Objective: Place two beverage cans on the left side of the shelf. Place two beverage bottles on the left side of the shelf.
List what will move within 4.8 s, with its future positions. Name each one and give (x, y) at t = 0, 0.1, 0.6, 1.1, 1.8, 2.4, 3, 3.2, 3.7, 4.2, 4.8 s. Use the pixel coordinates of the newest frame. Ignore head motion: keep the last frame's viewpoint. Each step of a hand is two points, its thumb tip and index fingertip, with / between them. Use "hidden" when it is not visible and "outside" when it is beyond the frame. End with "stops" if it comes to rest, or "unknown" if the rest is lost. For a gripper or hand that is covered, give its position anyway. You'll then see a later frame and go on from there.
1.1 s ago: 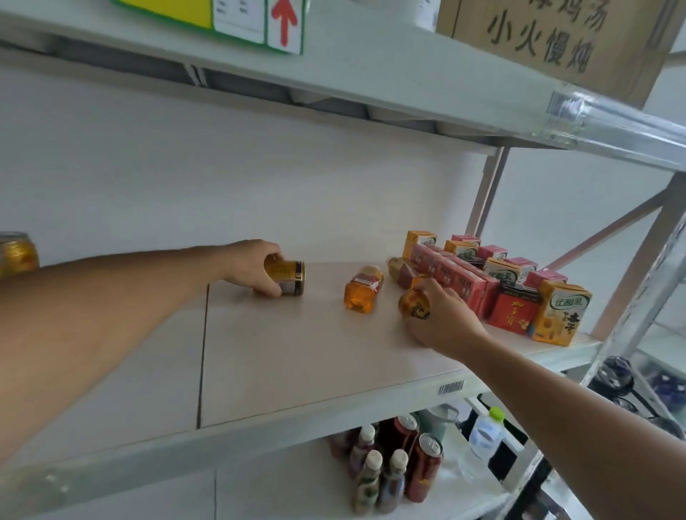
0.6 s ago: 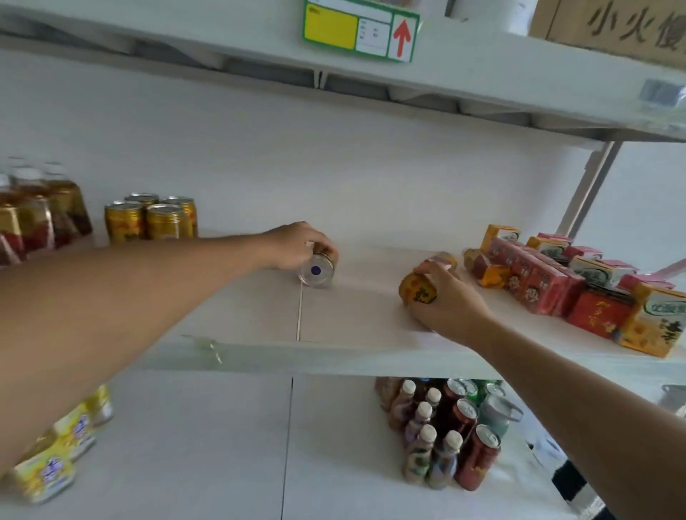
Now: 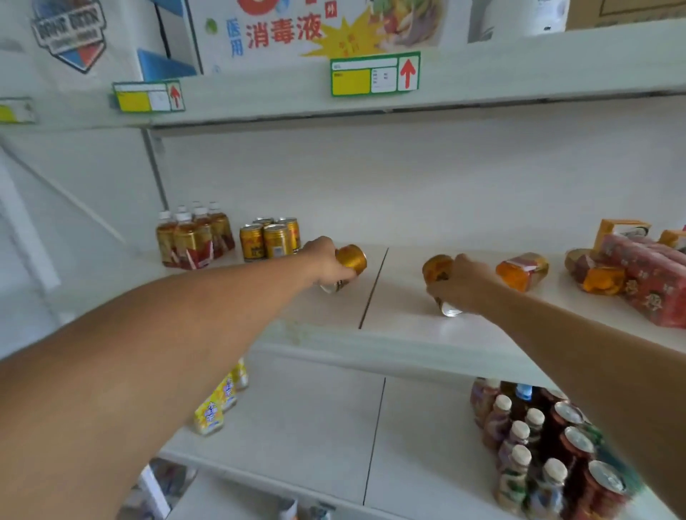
gold beverage can: (344, 266) (318, 254) (209, 251) (236, 255) (242, 253) stops
gold beverage can: (442, 282) (426, 267) (299, 250) (278, 255) (269, 252) stops
amber tea bottle with white cap: (522, 271) (522, 271) (522, 271) (522, 271) (522, 271) (522, 271) (522, 271) (522, 271) (522, 271) (520, 265) (423, 251)
left hand: (358, 276)/(335, 263) (330, 265)/(312, 250) (219, 255)/(205, 233) (236, 264)/(232, 243) (238, 259)/(240, 248) (221, 244)/(210, 229) (245, 266)/(230, 240) (285, 249)/(259, 228) (534, 286)/(498, 244) (518, 276)/(504, 264) (415, 262)/(411, 253)
right hand: (434, 287)/(454, 276) (414, 274)/(436, 264) (282, 254)/(309, 232) (266, 262)/(288, 240) (259, 263)/(276, 249) (254, 261)/(291, 237) (451, 278)/(491, 252) (516, 289)/(551, 258) (587, 315)/(608, 280) (571, 279)/(582, 263) (563, 271)/(575, 265)

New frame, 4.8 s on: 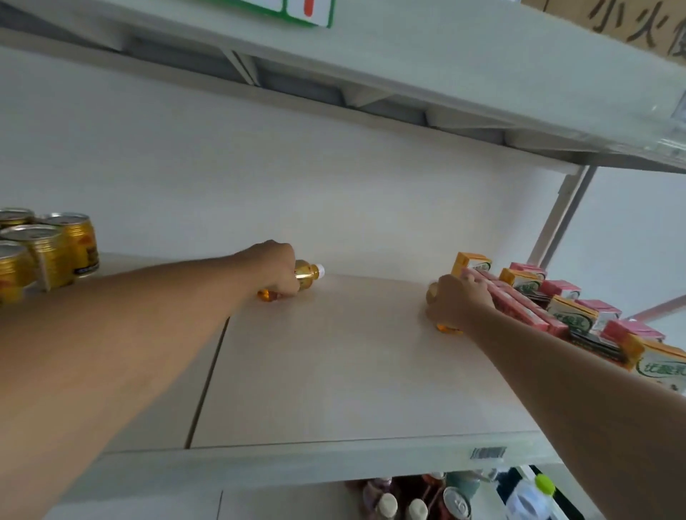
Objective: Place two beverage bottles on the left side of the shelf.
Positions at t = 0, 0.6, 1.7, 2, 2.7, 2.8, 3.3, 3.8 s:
amber tea bottle with white cap: (292, 279) (283, 296) outside outside outside outside outside outside
amber tea bottle with white cap: (443, 308) (413, 315) (161, 305) outside outside outside outside outside
left hand: (282, 293)/(277, 282) (292, 307)/(269, 292) outside outside outside outside outside outside
right hand: (434, 307)/(442, 299) (415, 323)/(432, 324) (63, 370)/(107, 333) outside outside outside outside outside

